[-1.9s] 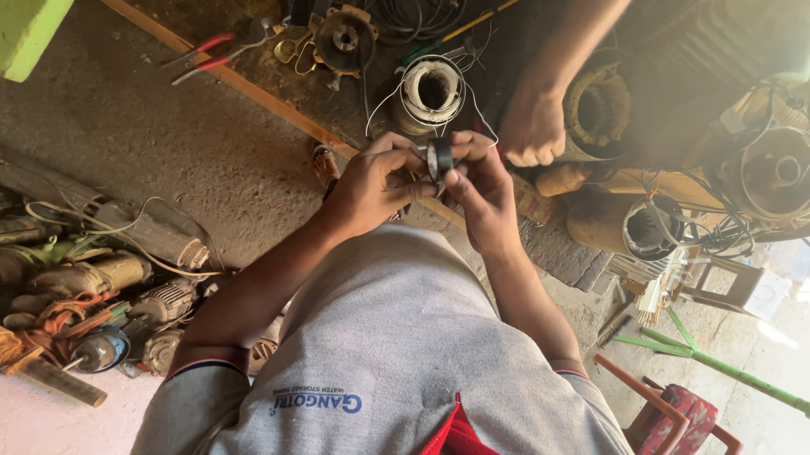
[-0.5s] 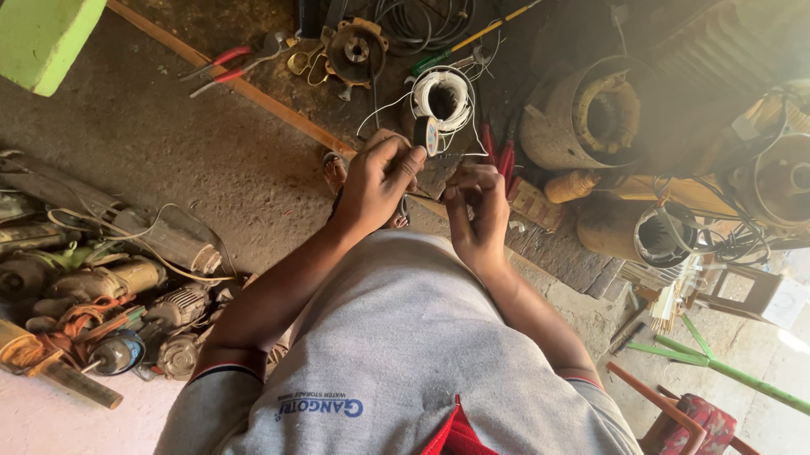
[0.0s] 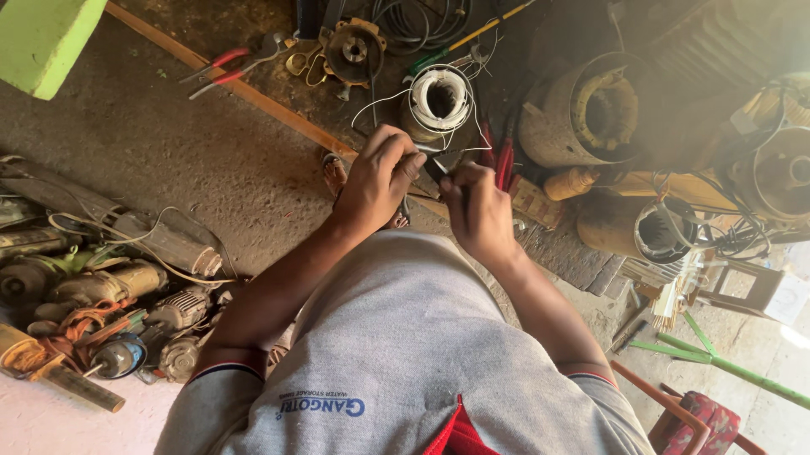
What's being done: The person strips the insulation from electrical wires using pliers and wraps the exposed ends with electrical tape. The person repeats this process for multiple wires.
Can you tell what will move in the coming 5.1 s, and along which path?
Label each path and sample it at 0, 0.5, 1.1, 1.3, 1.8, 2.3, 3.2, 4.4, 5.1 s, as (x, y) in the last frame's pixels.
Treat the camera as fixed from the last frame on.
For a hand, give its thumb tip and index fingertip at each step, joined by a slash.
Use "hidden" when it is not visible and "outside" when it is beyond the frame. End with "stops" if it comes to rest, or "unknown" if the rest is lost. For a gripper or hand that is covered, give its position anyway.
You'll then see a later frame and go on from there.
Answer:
black electrical tape roll: (437, 172) (425, 137) (445, 175) (431, 144) (430, 174) (423, 139) (424, 132) (422, 166) (419, 165)
cable with spliced wire leads: (424, 152) (424, 159) (426, 158) (424, 168) (418, 156) (421, 159) (418, 158) (407, 144) (411, 146)
left hand: (424, 157)/(414, 153) (420, 159)/(413, 173) (422, 168)/(420, 161) (431, 173)/(421, 174) (420, 164)/(408, 162) (421, 158)/(410, 169) (413, 154)/(405, 164) (406, 151)/(401, 146) (408, 153)/(398, 152)
right hand: (447, 179)/(464, 175) (449, 185)/(458, 180) (464, 187)/(478, 177) (457, 176)/(467, 164) (443, 179)/(457, 175) (451, 170)/(462, 169) (448, 175)/(457, 167) (439, 177)/(451, 165) (423, 174)/(429, 147)

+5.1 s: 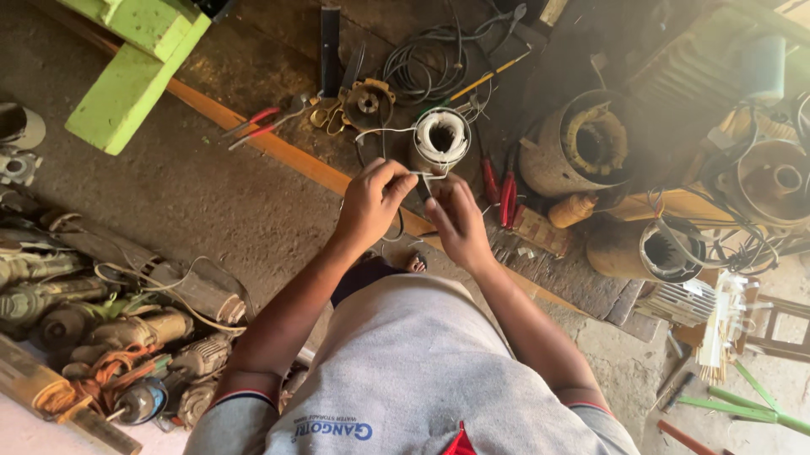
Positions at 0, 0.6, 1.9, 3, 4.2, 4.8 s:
black electrical tape roll: (425, 191) (435, 162) hidden (496, 204) (456, 208) (439, 212)
cable with spliced wire leads: (416, 174) (425, 177) (436, 180) (429, 197) (435, 201) (436, 196)
left hand: (414, 181)/(406, 180) (433, 185)/(423, 184) (439, 178)/(435, 182) (425, 207)/(419, 198) (427, 209)/(429, 203) (426, 202)/(428, 193)
right hand: (429, 199)/(434, 174) (457, 182)/(458, 178) (447, 235)/(427, 246) (518, 201)/(506, 189) (449, 219)/(461, 220) (439, 231)/(439, 227)

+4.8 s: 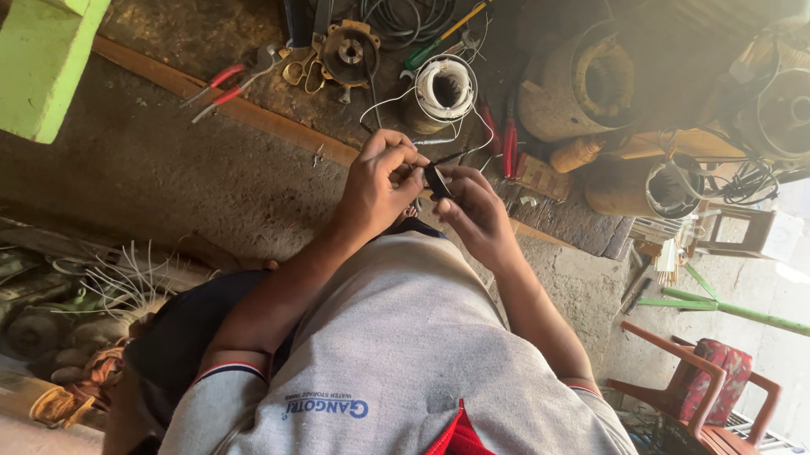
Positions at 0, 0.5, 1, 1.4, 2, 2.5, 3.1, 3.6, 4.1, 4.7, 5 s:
black electrical tape roll: (437, 182) (423, 140) (442, 169) (424, 137) (444, 144) (420, 130) (437, 174) (416, 135) (421, 149) (417, 139) (406, 141)
cable with spliced wire leads: (430, 164) (430, 158) (425, 155) (430, 157) (427, 148) (424, 149) (426, 155) (419, 159) (425, 173) (419, 165) (411, 167)
left hand: (420, 172)/(422, 162) (430, 170)/(419, 155) (429, 166)/(427, 154) (426, 155)/(417, 160) (431, 173)/(434, 157) (418, 141)/(422, 141) (424, 152)/(413, 145) (410, 149)/(400, 159) (414, 174)/(401, 173) (411, 165)/(401, 167) (408, 163)/(397, 165)
right hand: (439, 204)/(437, 198) (445, 180)/(460, 144) (465, 177)/(472, 147) (449, 186)/(461, 170) (459, 176)/(470, 156) (447, 170)/(459, 168) (450, 181)/(466, 177) (462, 183)/(469, 177) (431, 188)/(443, 181) (445, 189)/(455, 180) (423, 182)/(433, 176)

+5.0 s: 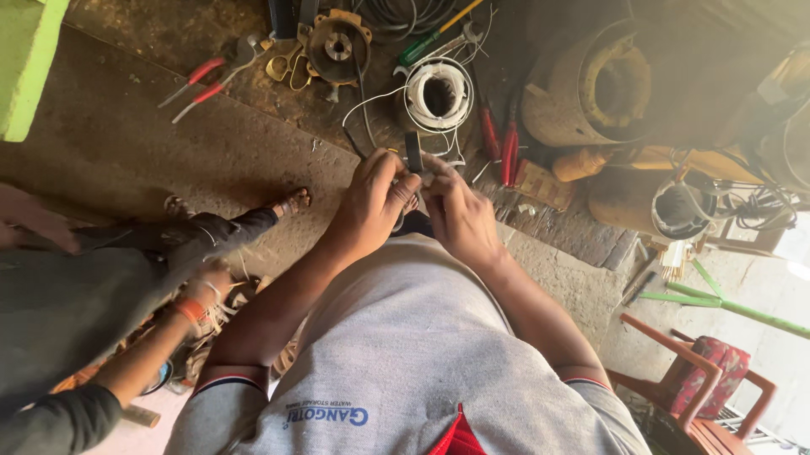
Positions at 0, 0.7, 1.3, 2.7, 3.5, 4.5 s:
black electrical tape roll: (413, 152) (406, 151) (437, 158) (430, 183) (428, 168) (437, 195)
left hand: (414, 175)/(402, 175) (408, 164)/(402, 171) (420, 185)/(412, 176) (416, 171)/(408, 165) (420, 172)/(412, 172) (432, 180)/(425, 180)
right hand: (429, 193)/(439, 189) (441, 196)/(449, 186) (461, 181)/(470, 168) (448, 183)/(459, 177) (431, 186)/(436, 173) (432, 199)/(433, 196)

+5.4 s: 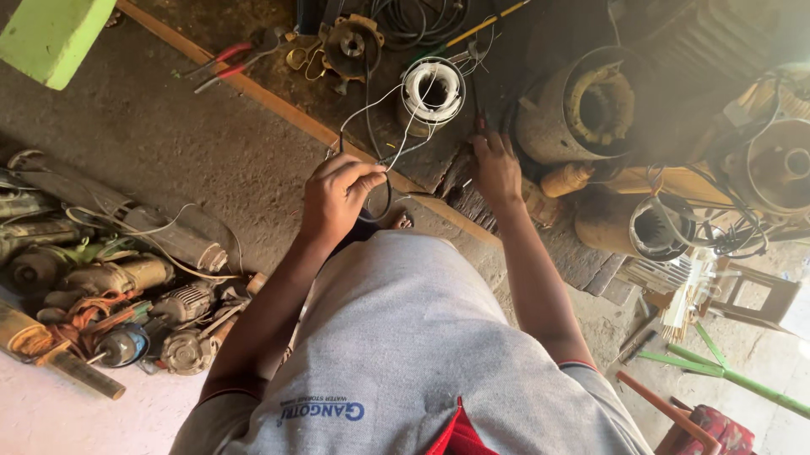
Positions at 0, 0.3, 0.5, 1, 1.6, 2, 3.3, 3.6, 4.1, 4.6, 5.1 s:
motor stator with white windings: (432, 94) (432, 94) (432, 94) (432, 94) (438, 95) (436, 108) (413, 86) stops
cable with spliced wire leads: (385, 169) (376, 169) (382, 171) (379, 170) (382, 163) (382, 163) (354, 146) (353, 149) (346, 153) (338, 170) (331, 170)
left hand: (382, 175)/(377, 166) (359, 173)/(373, 160) (373, 184)/(377, 162) (375, 183)/(368, 160) (420, 97)/(408, 69) (426, 84)/(431, 71) (342, 150)/(355, 140) (355, 177)/(345, 150) (349, 164)/(341, 159) (323, 184)/(319, 185) (320, 178)/(317, 177)
right hand: (472, 162)/(472, 141) (463, 153)/(468, 132) (446, 153)/(449, 132) (420, 193)/(414, 177) (470, 86)/(465, 71) (461, 126)/(464, 104) (408, 146)/(401, 127) (417, 146)/(413, 132) (384, 149)/(381, 122) (360, 181)/(344, 154) (358, 165)/(328, 158)

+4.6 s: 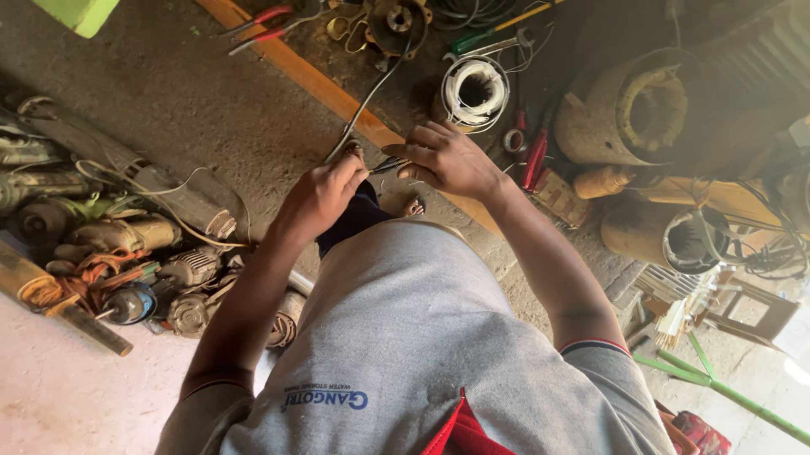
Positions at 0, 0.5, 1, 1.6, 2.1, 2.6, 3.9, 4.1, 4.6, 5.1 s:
black electrical tape roll: (515, 140) (515, 140) (515, 140) (515, 140) (515, 140) (515, 140) (515, 129) (487, 143) (419, 166) (407, 170)
cable with spliced wire leads: (383, 167) (377, 166) (379, 154) (379, 157) (376, 163) (375, 164) (358, 147) (362, 155) (394, 138) (381, 154)
left hand: (362, 176)/(357, 177) (362, 171)/(357, 169) (362, 171)/(348, 167) (361, 169)/(356, 162) (362, 167)/(358, 164) (361, 167)/(364, 181) (339, 178)/(346, 177) (344, 180)/(353, 180) (401, 166)/(397, 154) (369, 177)/(360, 139)
right hand: (403, 179)/(389, 150) (400, 161)/(372, 151) (406, 151)/(396, 132) (400, 157)/(396, 140) (395, 164)/(390, 149) (402, 168)/(393, 143) (513, 143)/(515, 127) (489, 160)/(487, 154) (414, 194)/(422, 179) (408, 187)/(420, 187)

